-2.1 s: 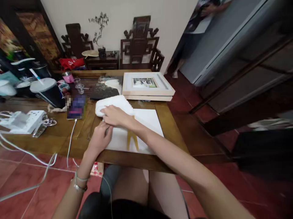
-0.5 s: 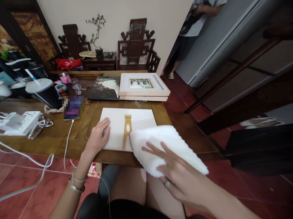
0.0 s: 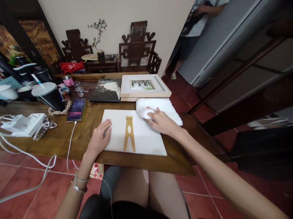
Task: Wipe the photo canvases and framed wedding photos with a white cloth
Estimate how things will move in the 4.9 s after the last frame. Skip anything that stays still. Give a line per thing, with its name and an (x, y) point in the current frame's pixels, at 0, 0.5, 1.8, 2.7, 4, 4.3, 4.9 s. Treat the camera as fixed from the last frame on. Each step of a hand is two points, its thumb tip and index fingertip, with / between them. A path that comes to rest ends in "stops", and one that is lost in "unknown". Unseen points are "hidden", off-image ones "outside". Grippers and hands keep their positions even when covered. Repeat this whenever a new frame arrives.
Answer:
white cloth: (158, 111) (166, 149) (145, 114) (134, 115) (135, 143) (131, 113) (141, 109)
left hand: (111, 128)/(114, 124) (113, 129)/(115, 123) (111, 128)/(114, 120) (111, 128)/(113, 120) (108, 124)/(112, 117) (112, 128)/(115, 123) (111, 128)/(115, 123)
right hand: (149, 120)/(147, 124) (162, 172)/(157, 180) (132, 124)/(129, 123) (122, 128)/(119, 124) (122, 172)/(118, 165) (120, 119)/(117, 122) (134, 116)/(134, 119)

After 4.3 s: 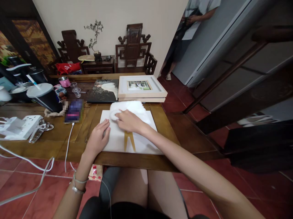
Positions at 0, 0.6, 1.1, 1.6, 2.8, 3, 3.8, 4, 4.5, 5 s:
white cloth: (129, 113) (139, 109) (131, 109) (136, 134) (141, 111) (127, 110) (134, 114) (135, 127) (137, 114) (163, 144)
left hand: (110, 128)/(113, 123) (109, 129)/(113, 123) (110, 129)/(112, 123) (108, 128)/(113, 123) (110, 128)/(113, 123) (108, 126)/(109, 116) (110, 128)/(113, 123) (109, 128)/(112, 122) (110, 129)/(112, 123) (106, 127)/(102, 123)
right hand: (118, 119)/(115, 122) (132, 116)/(132, 119) (122, 115)/(121, 119) (122, 159)/(118, 154) (129, 116)/(126, 117) (116, 124)/(113, 121) (122, 124)/(120, 121) (118, 146)/(116, 139) (127, 123)/(125, 122) (157, 170)/(155, 176)

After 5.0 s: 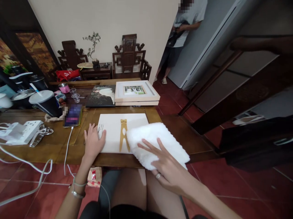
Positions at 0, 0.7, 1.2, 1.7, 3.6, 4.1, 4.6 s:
white cloth: (157, 144) (145, 140) (178, 163) (187, 109) (150, 137) stops
white canvas with couple close-up portrait: (125, 133) (118, 138) (149, 124) (115, 133) (123, 91) (127, 90) (100, 95)
dark canvas with bride in white gown: (101, 96) (101, 96) (101, 96) (101, 96) (91, 99) (85, 106) (91, 136)
left hand: (104, 130)/(101, 126) (91, 133)/(89, 121) (110, 155)/(110, 143) (95, 153)/(91, 137) (100, 99)/(102, 99) (94, 111)/(96, 111) (99, 156)/(94, 152)
right hand: (153, 169)/(152, 175) (132, 160)/(134, 171) (165, 126)/(164, 124) (172, 125)/(180, 138) (144, 100)/(146, 94) (150, 100)/(150, 92) (119, 95)/(119, 89)

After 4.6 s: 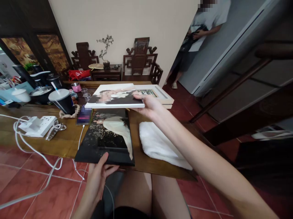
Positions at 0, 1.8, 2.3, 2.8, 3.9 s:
dark canvas with bride in white gown: (108, 135) (106, 141) (107, 141) (109, 141) (111, 141)
left hand: (110, 155)/(104, 151) (109, 166)/(104, 161) (109, 167)/(104, 164) (109, 167)/(105, 163) (108, 166)/(103, 158)
right hand: (133, 97)/(134, 91) (116, 97)/(116, 98) unknown

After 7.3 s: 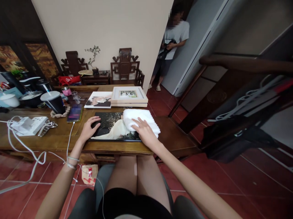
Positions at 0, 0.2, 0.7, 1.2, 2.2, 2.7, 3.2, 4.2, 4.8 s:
white cloth: (141, 122) (140, 117) (140, 114) (140, 118) (142, 125) (140, 115) (145, 129) (147, 140) (141, 114)
right hand: (143, 131)/(130, 127) (143, 125)/(131, 121) (140, 121)/(130, 117) (143, 130)/(130, 127) (148, 140)/(133, 137) (143, 123)/(132, 120) (151, 147)/(135, 144) (153, 156)/(139, 155) (142, 126)/(133, 123)

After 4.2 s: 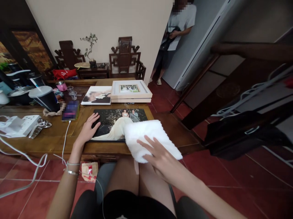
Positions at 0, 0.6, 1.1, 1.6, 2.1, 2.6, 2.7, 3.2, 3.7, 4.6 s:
white cloth: (150, 139) (143, 112) (147, 125) (143, 113) (143, 125) (148, 124) (152, 135) (141, 108) (150, 136) (149, 134)
right hand: (158, 159)/(143, 158) (146, 125)/(135, 121) (153, 140)/(140, 138) (147, 128)/(136, 125) (149, 139)/(136, 139) (152, 144)/(140, 142) (157, 157)/(144, 157) (143, 119)/(133, 117) (155, 155)/(143, 157) (154, 153)/(141, 152)

